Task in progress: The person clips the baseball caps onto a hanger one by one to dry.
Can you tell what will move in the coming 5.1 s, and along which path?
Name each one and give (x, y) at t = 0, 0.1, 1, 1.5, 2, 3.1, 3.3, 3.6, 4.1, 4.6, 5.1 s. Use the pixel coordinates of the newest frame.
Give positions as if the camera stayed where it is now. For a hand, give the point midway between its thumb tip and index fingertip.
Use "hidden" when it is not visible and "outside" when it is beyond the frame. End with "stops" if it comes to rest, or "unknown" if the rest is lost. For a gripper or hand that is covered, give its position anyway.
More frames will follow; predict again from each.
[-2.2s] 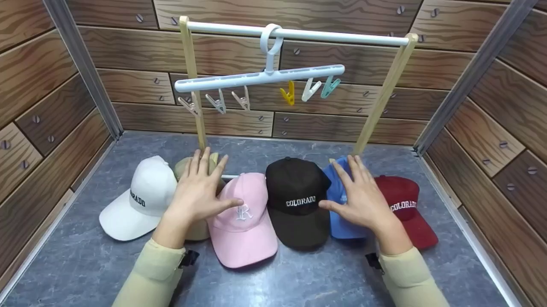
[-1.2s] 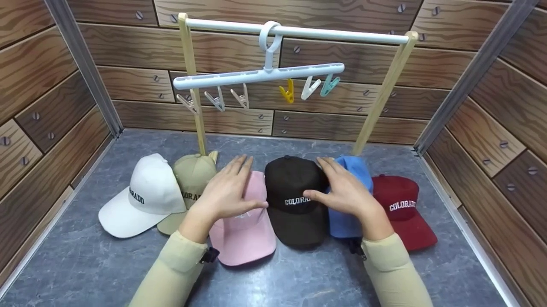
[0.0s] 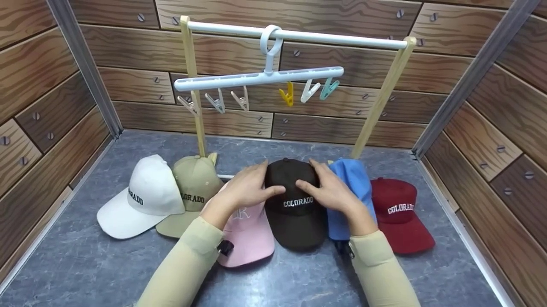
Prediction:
dark brown COLORADO cap: (297, 203) (296, 204) (296, 205) (296, 205) (296, 205) (297, 203) (297, 202) (297, 198) (298, 187) (300, 180) (299, 171)
left hand: (284, 177) (284, 177) (287, 179) (288, 177) (290, 175) (291, 172) (292, 170) (293, 166) (295, 157) (298, 150) (299, 142)
right hand: (311, 174) (311, 173) (309, 171) (309, 174) (310, 174) (314, 171) (315, 169) (315, 165) (318, 158) (321, 152) (323, 146)

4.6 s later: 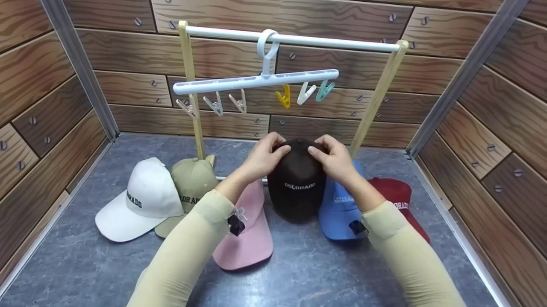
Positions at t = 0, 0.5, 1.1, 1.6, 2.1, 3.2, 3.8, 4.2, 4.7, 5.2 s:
dark brown COLORADO cap: (297, 181) (296, 171) (298, 160) (297, 155) (300, 149) (301, 144) (299, 146) (297, 147) stops
left hand: (295, 151) (296, 144) (298, 133) (298, 128) (302, 121) (302, 116) (300, 117) (298, 119) stops
right hand: (318, 153) (319, 147) (322, 136) (323, 131) (327, 126) (332, 115) (338, 103) (337, 95) (334, 92) (332, 92)

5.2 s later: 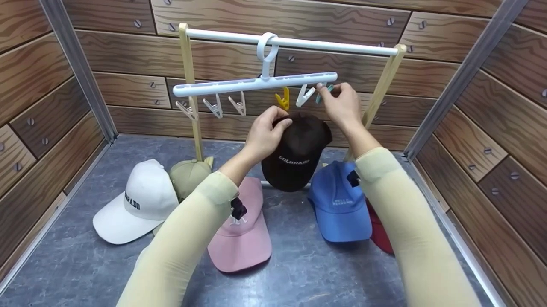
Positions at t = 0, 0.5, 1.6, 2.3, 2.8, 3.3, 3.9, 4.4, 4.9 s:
dark brown COLORADO cap: (295, 152) (296, 155) (292, 163) (290, 164) (288, 165) (287, 166) (291, 164) (291, 158) (287, 152)
pale blue hanger with clips: (259, 84) (259, 84) (255, 86) (252, 85) (253, 86) (257, 85) (258, 85) (248, 86) (242, 85)
left hand: (298, 124) (299, 127) (294, 133) (289, 133) (288, 133) (288, 133) (289, 131) (290, 128) (287, 125)
right hand: (331, 94) (329, 98) (317, 109) (309, 115) (308, 118) (308, 122) (309, 122) (310, 120) (308, 118)

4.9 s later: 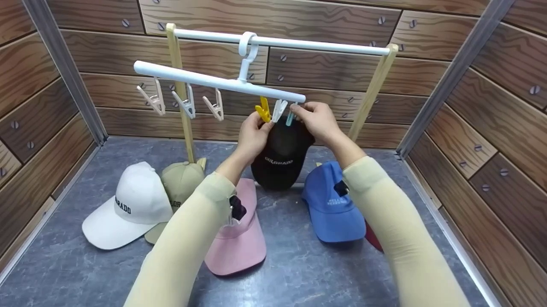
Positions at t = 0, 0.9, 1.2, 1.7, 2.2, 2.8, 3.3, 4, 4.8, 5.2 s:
left hand: (280, 125) (276, 123) (277, 123) (275, 127) (273, 129) (275, 137) (277, 143) (287, 152) (309, 167) (314, 172)
right hand: (301, 118) (298, 112) (297, 111) (297, 114) (304, 119) (315, 132) (320, 144) (331, 161) (347, 165) (352, 166)

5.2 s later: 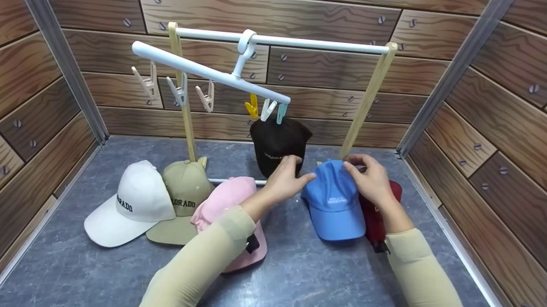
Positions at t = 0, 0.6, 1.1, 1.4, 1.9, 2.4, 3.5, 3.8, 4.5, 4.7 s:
blue baseball cap: (334, 200) (334, 200) (333, 200) (334, 200) (334, 200) (333, 204) (322, 208) (318, 207) (312, 206) (310, 205)
left hand: (315, 171) (322, 176) (321, 179) (323, 180) (322, 180) (319, 181) (313, 182) (310, 181) (307, 179) (305, 178)
right hand: (352, 165) (354, 169) (351, 170) (350, 170) (349, 171) (349, 176) (343, 180) (341, 179) (336, 177) (335, 176)

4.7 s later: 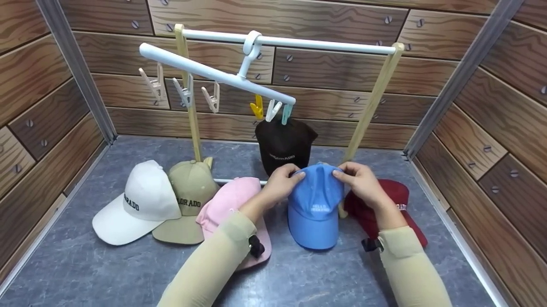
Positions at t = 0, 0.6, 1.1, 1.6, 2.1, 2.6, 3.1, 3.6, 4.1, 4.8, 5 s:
blue baseball cap: (315, 206) (311, 204) (307, 203) (303, 198) (299, 193) (295, 186) (291, 180) (287, 174) (284, 169) (281, 165) (281, 164)
left hand: (310, 179) (306, 177) (303, 176) (300, 173) (296, 167) (291, 161) (286, 155) (282, 150) (279, 145) (276, 140) (275, 139)
right hand: (340, 178) (336, 176) (333, 174) (329, 171) (325, 165) (320, 159) (315, 152) (309, 145) (304, 140) (300, 136) (298, 137)

